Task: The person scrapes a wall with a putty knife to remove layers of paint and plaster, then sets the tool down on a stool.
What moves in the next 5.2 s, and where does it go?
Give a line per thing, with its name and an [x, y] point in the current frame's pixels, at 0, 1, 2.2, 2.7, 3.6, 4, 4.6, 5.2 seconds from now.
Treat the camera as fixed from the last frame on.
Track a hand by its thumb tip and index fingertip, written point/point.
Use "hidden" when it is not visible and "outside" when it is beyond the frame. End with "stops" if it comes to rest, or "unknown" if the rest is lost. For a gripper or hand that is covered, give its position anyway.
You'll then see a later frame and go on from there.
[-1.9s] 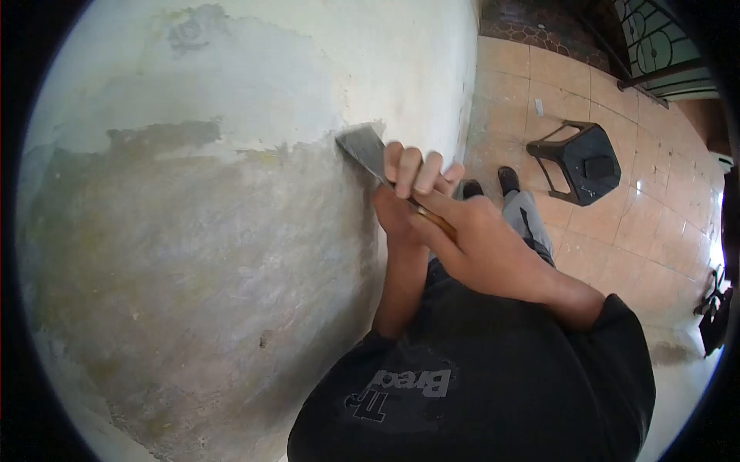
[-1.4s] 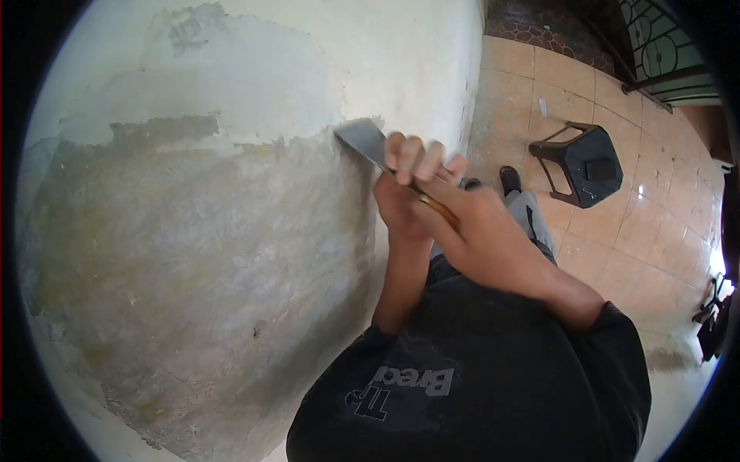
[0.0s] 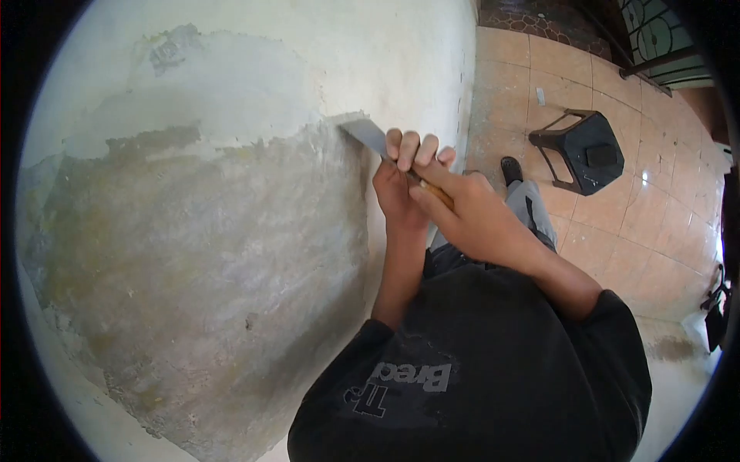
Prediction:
left hand: [401, 148]/[392, 159] [390, 152]/[384, 162] [391, 158]/[380, 167] [396, 149]/[386, 157] [393, 142]/[387, 152] [387, 142]/[377, 154] [390, 147]/[379, 157] [391, 150]/[376, 159]

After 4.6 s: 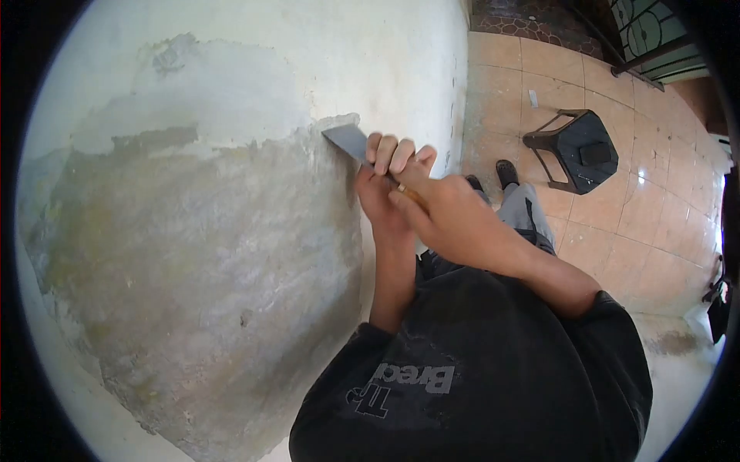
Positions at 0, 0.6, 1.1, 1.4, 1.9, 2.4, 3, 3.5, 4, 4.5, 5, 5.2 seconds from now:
putty knife with yellow wooden handle: [378, 167] [380, 171] [382, 166] [376, 166] [370, 173] [373, 173] [376, 175] [368, 178] [357, 174] [357, 141] [383, 162] [376, 144]
left hand: [381, 150]/[370, 160] [382, 153]/[367, 162] [380, 151]/[369, 161] [378, 145]/[365, 156] [376, 155]/[361, 166] [371, 142]/[360, 150] [370, 147]/[366, 156] [368, 157]/[360, 168] [362, 152]/[348, 162] [354, 122]/[347, 132] [384, 142]/[377, 154] [373, 125]/[367, 134]
right hand: [399, 197]/[397, 180] [404, 202]/[404, 192] [405, 200]/[404, 186] [402, 205]/[401, 191] [392, 206]/[394, 198] [397, 192]/[396, 178] [400, 213]/[397, 200] [387, 215]/[390, 212] [380, 206]/[382, 199] [372, 176]/[373, 164] [401, 193]/[408, 189] [403, 189]/[403, 180]

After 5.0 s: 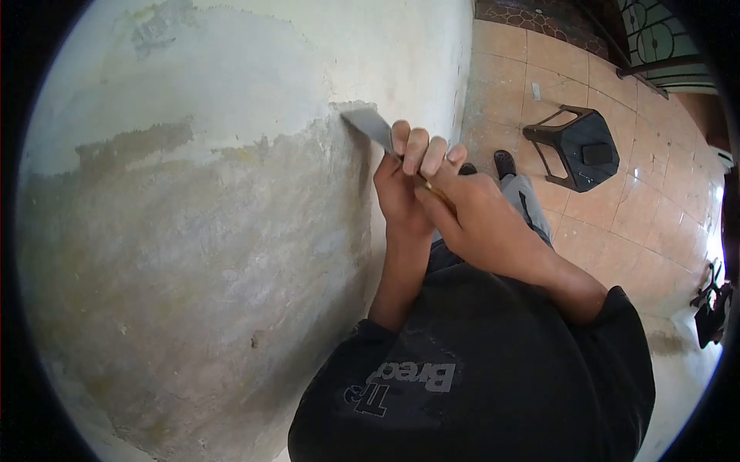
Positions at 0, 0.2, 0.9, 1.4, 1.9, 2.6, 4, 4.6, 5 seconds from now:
putty knife with yellow wooden handle: [404, 161] [397, 141] [399, 161] [399, 159] [407, 155] [406, 141] [414, 173] [406, 160] [410, 158]
left hand: [404, 138]/[397, 151] [394, 121]/[388, 130] [396, 136]/[388, 147] [399, 139]/[391, 147] [402, 134]/[395, 144] [405, 124]/[398, 134] [403, 164]/[438, 147] [431, 163]/[422, 149] [430, 166]/[418, 149]
right hand: [422, 195]/[427, 190] [424, 190]/[422, 180] [424, 187]/[424, 181] [424, 185]/[425, 178] [433, 181]/[433, 176] [430, 181]/[430, 178] [449, 204]/[444, 191] [437, 191]/[437, 188] [446, 193]/[432, 191]

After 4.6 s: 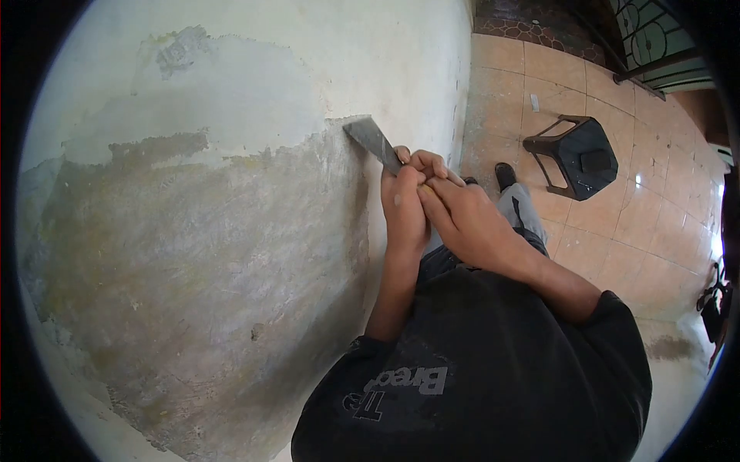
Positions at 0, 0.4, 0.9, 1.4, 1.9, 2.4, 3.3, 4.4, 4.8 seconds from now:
putty knife with yellow wooden handle: [398, 169] [401, 166] [398, 173] [394, 166] [386, 163] [432, 193] [463, 207] [508, 380] [497, 386]
left hand: [420, 170]/[412, 158] [421, 174]/[409, 158] [420, 175]/[406, 158] [413, 168]/[399, 154] [407, 162]/[393, 136] [427, 165]/[432, 143] [419, 190]/[422, 170] [498, 386]/[510, 359] [492, 391]/[509, 364]
right hand: [427, 197]/[427, 194] [434, 197]/[422, 197] [432, 201]/[424, 206] [426, 197]/[423, 199] [425, 190]/[420, 188] [465, 228]/[475, 220] [498, 227]/[510, 221] [519, 378]/[526, 382] [508, 385]/[516, 388]

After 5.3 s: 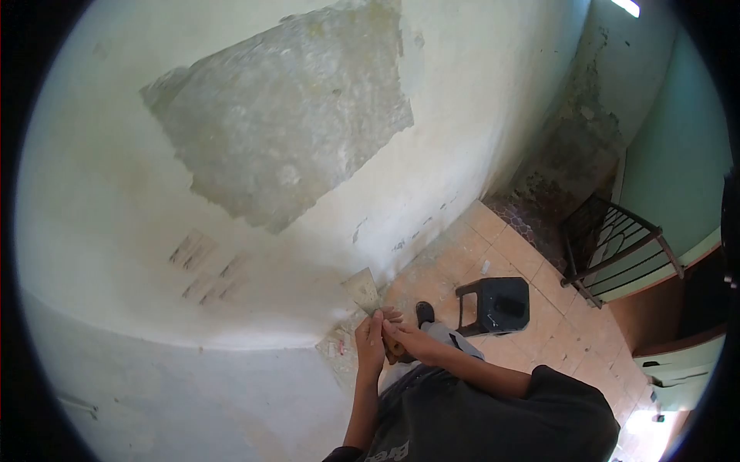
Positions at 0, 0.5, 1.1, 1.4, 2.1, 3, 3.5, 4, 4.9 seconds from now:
putty knife with yellow wooden handle: [376, 313] [392, 191] [406, 140] [407, 139] [406, 141] [408, 149] [410, 143] [409, 141] [399, 138]
left hand: [376, 311]/[392, 310] [392, 187]/[404, 202] [401, 135]/[408, 154] [403, 132]/[411, 153] [403, 137]/[410, 156] [407, 141]/[413, 162] [405, 134]/[414, 154] stops
right hand: [385, 321]/[381, 343] [406, 200]/[400, 222] [413, 149]/[403, 155] [415, 146]/[406, 152] [415, 150]/[402, 154] [418, 156]/[410, 164] [419, 149]/[412, 156] [420, 146]/[411, 153] [410, 147]/[392, 156]

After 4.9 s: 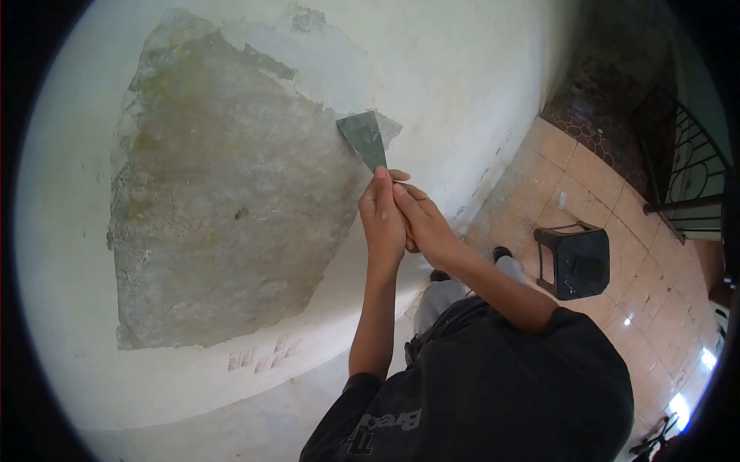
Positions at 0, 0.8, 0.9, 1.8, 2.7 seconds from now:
left hand: [380, 165]/[407, 179] [382, 145]/[405, 154] [380, 144]/[404, 154] [380, 149]/[402, 155] [465, 273]/[457, 268]
right hand: [400, 183]/[381, 198] [399, 183]/[388, 215] [399, 183]/[387, 213] [398, 187]/[376, 199] [517, 265]/[516, 256]

